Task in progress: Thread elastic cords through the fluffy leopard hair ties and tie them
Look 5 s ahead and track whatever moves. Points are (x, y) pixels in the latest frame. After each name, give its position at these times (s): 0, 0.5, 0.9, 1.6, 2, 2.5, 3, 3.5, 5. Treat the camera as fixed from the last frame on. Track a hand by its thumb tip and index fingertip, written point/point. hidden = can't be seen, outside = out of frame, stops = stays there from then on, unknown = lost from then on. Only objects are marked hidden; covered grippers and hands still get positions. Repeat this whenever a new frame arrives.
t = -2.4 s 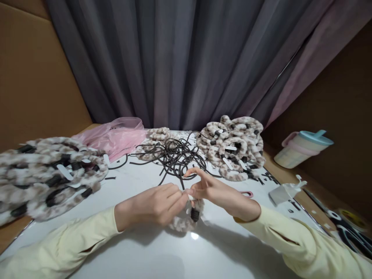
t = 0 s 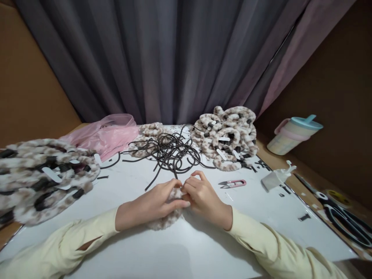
fluffy leopard hair tie: (169, 212) (171, 231) (162, 195) (182, 179) (185, 185) (182, 182) (184, 183) (187, 185) (186, 182)
black elastic cord: hidden hidden (187, 158) (218, 176) (206, 180) (205, 183) (199, 184) (198, 190) (189, 177)
left hand: (185, 200)/(182, 194) (184, 201)/(186, 207) (172, 172)/(171, 178) (196, 195)/(191, 197) (197, 188)/(193, 196) (198, 196)/(195, 195) (194, 195)/(194, 188) (192, 201)/(199, 196) (189, 178)/(193, 174)
right hand: (182, 191)/(183, 199) (184, 177)/(175, 176) (185, 151)/(185, 155) (207, 168)/(203, 166) (205, 191)/(194, 194) (208, 191)/(195, 196) (209, 187)/(195, 188) (200, 189)/(196, 193) (193, 181)/(188, 182)

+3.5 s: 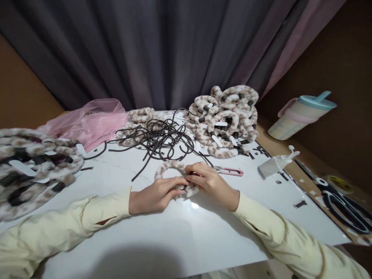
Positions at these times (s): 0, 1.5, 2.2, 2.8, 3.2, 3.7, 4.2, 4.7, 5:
fluffy leopard hair tie: (176, 175) (173, 172) (187, 170) (175, 164) (178, 171) (182, 180) (189, 188) (184, 177) (183, 178)
black elastic cord: (187, 180) (177, 166) (182, 169) (179, 195) (181, 189) (209, 206) (190, 185) (190, 172) (186, 169)
left hand: (180, 191)/(188, 186) (177, 167)/(182, 163) (176, 174)/(177, 178) (173, 176)/(173, 183) (179, 180)/(175, 186) (185, 178)/(184, 175) (182, 190)/(192, 184) (177, 188)/(193, 186) (176, 195)/(197, 192)
right hand: (188, 179)/(185, 183) (181, 170)/(176, 172) (185, 173)/(192, 182) (180, 173)/(184, 184) (192, 174)/(188, 181) (191, 176)/(185, 178) (188, 175)/(187, 173) (198, 187)/(193, 174) (189, 193)/(186, 176)

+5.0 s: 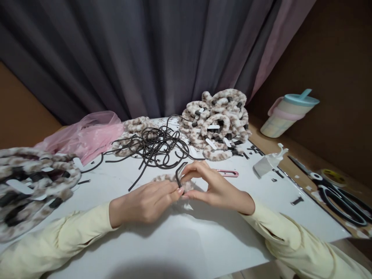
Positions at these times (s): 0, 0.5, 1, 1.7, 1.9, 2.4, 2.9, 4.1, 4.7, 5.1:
fluffy leopard hair tie: (176, 184) (183, 192) (182, 191) (178, 190) (179, 180) (190, 159) (192, 156) (196, 176) (201, 188) (201, 188)
black elastic cord: (178, 175) (178, 177) (178, 175) (182, 173) (182, 170) (189, 162) (188, 166) (209, 183) (194, 172) (197, 173)
left hand: (170, 201)/(189, 197) (173, 201)/(179, 203) (178, 197)/(179, 199) (178, 186)/(182, 183) (178, 169)/(182, 175) (188, 145)/(188, 152) (192, 147)/(189, 157) (195, 167)/(199, 166) (199, 189)/(197, 187) (204, 197)/(197, 192)
right hand: (182, 199)/(179, 181) (184, 194)/(179, 187) (184, 190)/(179, 189) (182, 187)/(178, 188) (183, 175)/(181, 175) (189, 166)/(187, 171) (188, 161)/(193, 172) (202, 159)/(196, 166) (204, 192)/(197, 190) (199, 192)/(200, 199)

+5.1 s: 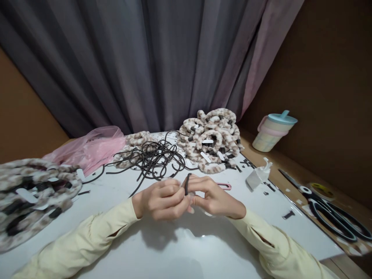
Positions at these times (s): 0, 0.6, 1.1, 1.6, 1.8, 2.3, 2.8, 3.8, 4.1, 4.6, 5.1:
fluffy leopard hair tie: (189, 198) (191, 172) (196, 172) (187, 177) (182, 179) (181, 174) (183, 176) (188, 184) (188, 188) (181, 186) (185, 176)
black elastic cord: (187, 184) (188, 178) (185, 179) (183, 173) (181, 172) (177, 173) (178, 179) (186, 183) (187, 177) (188, 178) (180, 173)
left hand: (192, 206)/(186, 202) (188, 189)/(189, 187) (187, 184)/(188, 184) (180, 173)/(182, 178) (179, 164)/(176, 173) (177, 161)/(171, 173) (178, 166)/(179, 175) (186, 175)/(188, 171) (189, 179)/(191, 174) (183, 165)/(177, 174) (183, 163)/(176, 173)
right hand: (186, 200)/(189, 208) (196, 183)/(185, 187) (192, 183)/(184, 184) (189, 177)/(184, 172) (189, 180)/(181, 170) (174, 182)/(175, 183) (178, 186)/(187, 199) (193, 175)/(193, 180) (192, 174)/(194, 180) (191, 172)/(188, 170) (180, 180)/(181, 189)

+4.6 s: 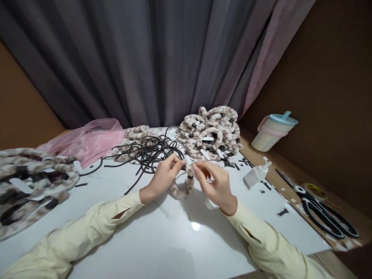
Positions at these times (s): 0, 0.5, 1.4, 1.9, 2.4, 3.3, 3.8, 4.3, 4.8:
fluffy leopard hair tie: (182, 181) (185, 172) (183, 178) (183, 188) (187, 186) (191, 184) (187, 180) (181, 179) (183, 176)
black elastic cord: (189, 174) (181, 168) (183, 168) (188, 177) (190, 169) (188, 174) (185, 168) (180, 167) (181, 172)
left hand: (185, 160)/(178, 169) (185, 158)/(177, 168) (184, 163)/(182, 169) (188, 169)/(185, 177) (191, 174)/(188, 180) (188, 183)/(191, 185) (184, 170)/(185, 176) (183, 154)/(174, 167) (184, 158)/(176, 170)
right hand: (193, 167)/(190, 166) (180, 176)/(181, 184) (192, 172)/(187, 169) (194, 174)/(182, 173) (192, 168)/(187, 165) (185, 187)/(189, 190) (185, 173)/(183, 171) (181, 178)/(182, 177) (180, 175)/(185, 187)

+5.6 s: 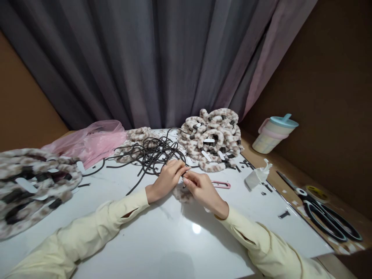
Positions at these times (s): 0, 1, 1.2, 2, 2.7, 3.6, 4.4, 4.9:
fluffy leopard hair tie: (184, 190) (184, 193) (184, 191) (183, 178) (187, 172) (182, 175) (188, 174) (189, 176)
black elastic cord: (184, 174) (188, 176) (187, 174) (183, 165) (187, 171) (183, 172) (189, 170) (188, 168)
left hand: (186, 167)/(184, 174) (190, 169)/(185, 173) (188, 165)/(183, 170) (186, 160)/(182, 165) (187, 163)/(184, 170) (185, 167)/(182, 176) (188, 171)/(188, 175) (187, 174)/(186, 178)
right hand: (185, 179)/(189, 187) (194, 170)/(188, 171) (199, 165)/(195, 162) (185, 172)/(180, 179) (183, 175)/(189, 186) (185, 178)/(185, 186) (192, 169)/(190, 175) (188, 169)/(190, 172)

